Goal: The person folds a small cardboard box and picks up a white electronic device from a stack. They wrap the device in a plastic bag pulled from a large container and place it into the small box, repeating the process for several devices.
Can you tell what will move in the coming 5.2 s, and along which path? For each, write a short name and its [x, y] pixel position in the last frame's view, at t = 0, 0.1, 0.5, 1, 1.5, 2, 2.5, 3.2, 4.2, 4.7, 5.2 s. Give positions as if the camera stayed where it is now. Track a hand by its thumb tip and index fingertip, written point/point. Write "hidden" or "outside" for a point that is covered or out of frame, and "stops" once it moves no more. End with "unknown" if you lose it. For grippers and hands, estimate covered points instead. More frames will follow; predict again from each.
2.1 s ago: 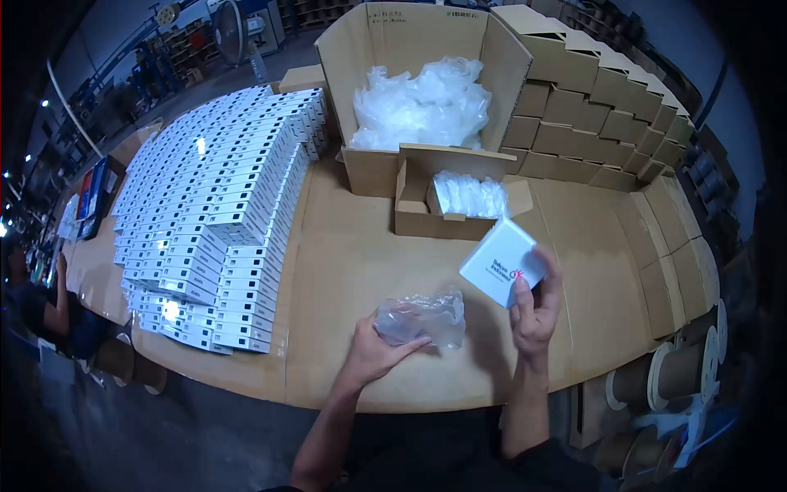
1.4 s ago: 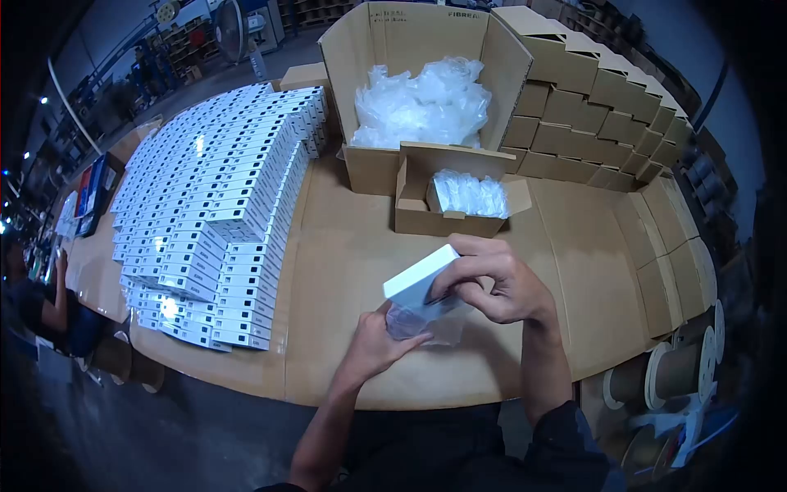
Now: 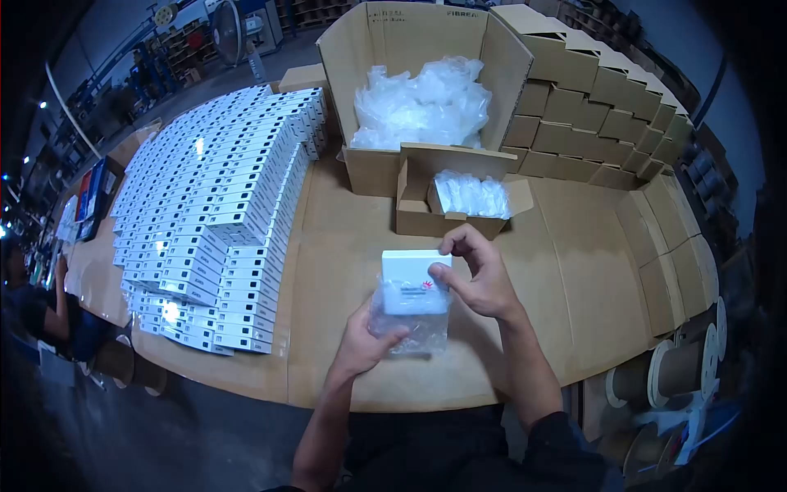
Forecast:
white electronic device: [416, 282] [411, 283] [402, 285] [408, 309] [414, 312] [423, 311] [424, 316] [419, 316] [442, 183] [435, 188] [435, 188]
clear plastic bag: [412, 320] [409, 322] [403, 317] [405, 312] [410, 309] [417, 306] [419, 308] [411, 312] [438, 175] [435, 183] [434, 184]
left hand: [403, 321]/[401, 295] [382, 307]/[395, 290] [366, 305]/[384, 292] [363, 299]/[374, 272] [372, 307]/[384, 279] [379, 303]/[390, 280] [403, 301]/[414, 303] [386, 302]/[376, 273] [397, 258]/[394, 211] [396, 254]/[397, 210] [391, 262]/[388, 212]
right hand: [432, 269]/[442, 255] [426, 267]/[436, 253] [438, 299]/[437, 291] [452, 298]/[445, 293] [448, 303]/[448, 300] [453, 295]/[455, 296] [451, 291]/[456, 282] [432, 328]/[434, 307] [457, 206]/[467, 203] [437, 201]/[444, 195] [435, 205]/[442, 208]

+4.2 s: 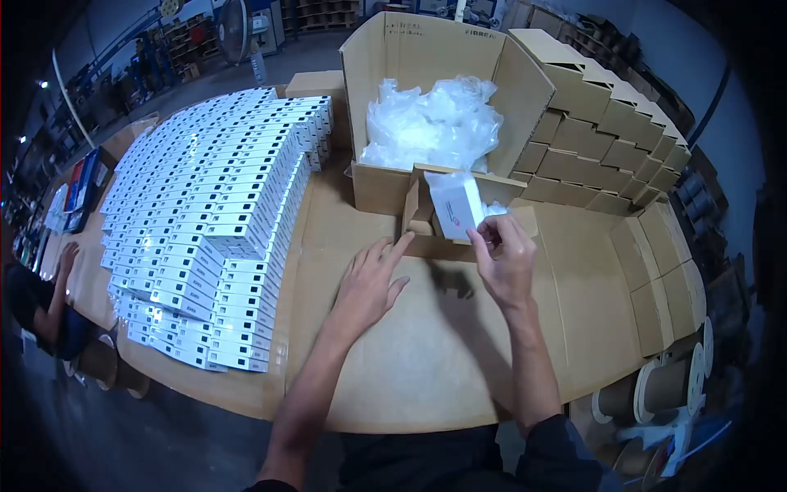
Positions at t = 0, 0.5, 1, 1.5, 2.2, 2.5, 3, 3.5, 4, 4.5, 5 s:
white electronic device: [457, 209] [445, 212] stops
clear plastic bag: [454, 200] [445, 206] [443, 207] stops
white electronic device: hidden hidden hidden [219, 252] [240, 260] [368, 214] [501, 92] [501, 119] [498, 241] [462, 325] [478, 311]
clear plastic bag: hidden hidden hidden hidden hidden hidden hidden [464, 126] [433, 282] [412, 320] [428, 329]
left hand: [405, 282]/[406, 234] [402, 276]/[406, 232] [397, 285]/[399, 234] [237, 274]/[227, 240] [243, 293]/[241, 269] [355, 268]/[365, 243] [455, 134]/[453, 120] [449, 115]/[439, 112] [383, 276]/[396, 284] [361, 314]/[375, 323] [413, 328]/[411, 305]
right hand: [472, 234]/[482, 232] [448, 226]/[455, 220] [444, 229]/[451, 232] [285, 247]/[262, 210] [297, 267]/[286, 218] [379, 228]/[359, 217] [495, 101]/[482, 92] [463, 133]/[477, 124] [486, 267]/[475, 283] [448, 336]/[445, 345] [455, 340]/[463, 332]

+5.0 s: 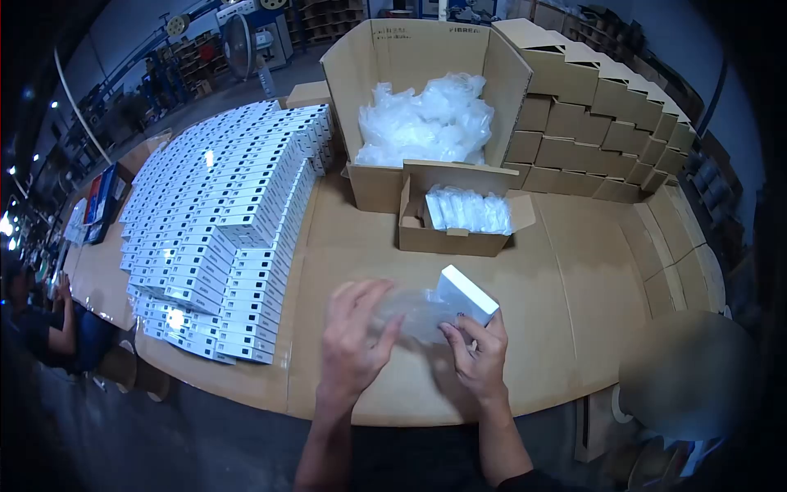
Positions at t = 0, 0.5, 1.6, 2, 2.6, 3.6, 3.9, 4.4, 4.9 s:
white electronic device: [465, 298] [470, 304] [465, 319] [463, 306] [482, 290] [426, 297] [422, 293] [423, 312] [406, 312]
clear plastic bag: [412, 315] [431, 326] [422, 319] [415, 325] [424, 344] [428, 348] [419, 348] [419, 348] [407, 344]
left hand: [396, 313]/[389, 289] [409, 324]/[407, 315] [372, 296]/[356, 257] [416, 326]/[397, 302] [429, 358]/[413, 330] [434, 353]/[411, 319] [430, 353]/[407, 319] [427, 351]/[411, 320] [369, 323]/[386, 309]
right hand: [443, 328]/[451, 320] [449, 332]/[455, 326] [467, 325]/[453, 345] [453, 327]/[448, 337] [486, 309]/[528, 259] [441, 299]/[441, 265] [441, 293]/[455, 270] [440, 304]/[449, 283] [440, 327]/[441, 313]

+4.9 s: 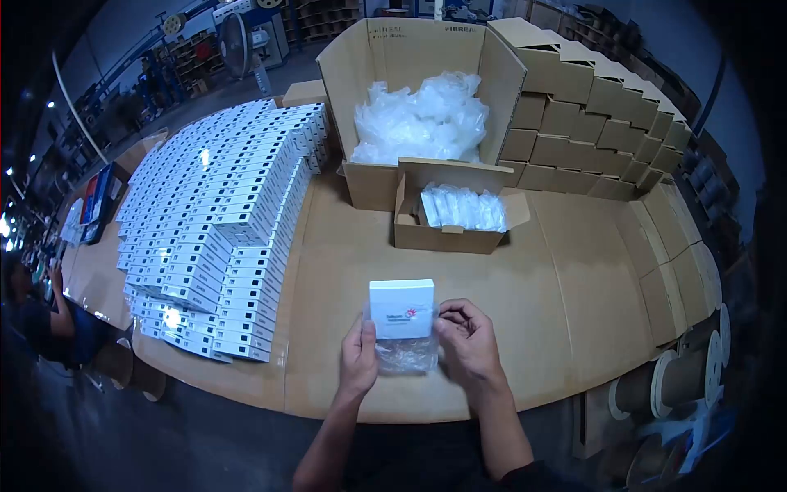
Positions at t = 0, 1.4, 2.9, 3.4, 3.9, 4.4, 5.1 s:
white electronic device: [402, 309] [402, 326] [428, 184] [417, 194] [417, 204] stops
clear plastic bag: [403, 341] [398, 323] [427, 178] [416, 189] [417, 200] stops
left hand: [365, 320]/[381, 306] [374, 315]/[392, 317] [396, 255]/[398, 217] [395, 258]/[390, 218] [396, 262]/[391, 219] [250, 269]/[224, 231] [226, 251]/[224, 222]
right hand: [436, 324]/[437, 310] [439, 333]/[437, 321] [441, 208]/[449, 208] [422, 211]/[428, 202] [419, 219]/[425, 211] [305, 252]/[305, 192] [259, 224]/[241, 178]

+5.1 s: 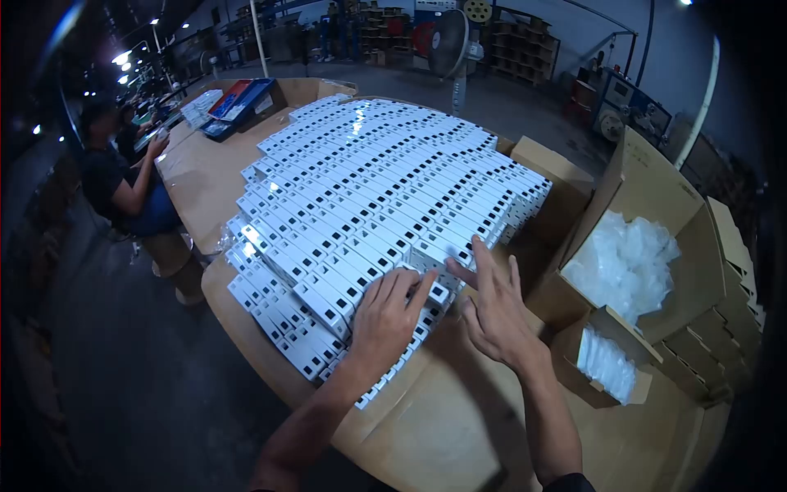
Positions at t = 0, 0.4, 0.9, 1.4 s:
white electronic device: [424, 290] [458, 328] [645, 334] [694, 297]
left hand: [412, 303]/[430, 274] [435, 358]/[455, 342] [626, 331]/[628, 323] [648, 270]/[651, 263]
right hand: [469, 302]/[478, 240] [510, 347]/[521, 302] [640, 347]/[630, 341] [683, 309]/[686, 288]

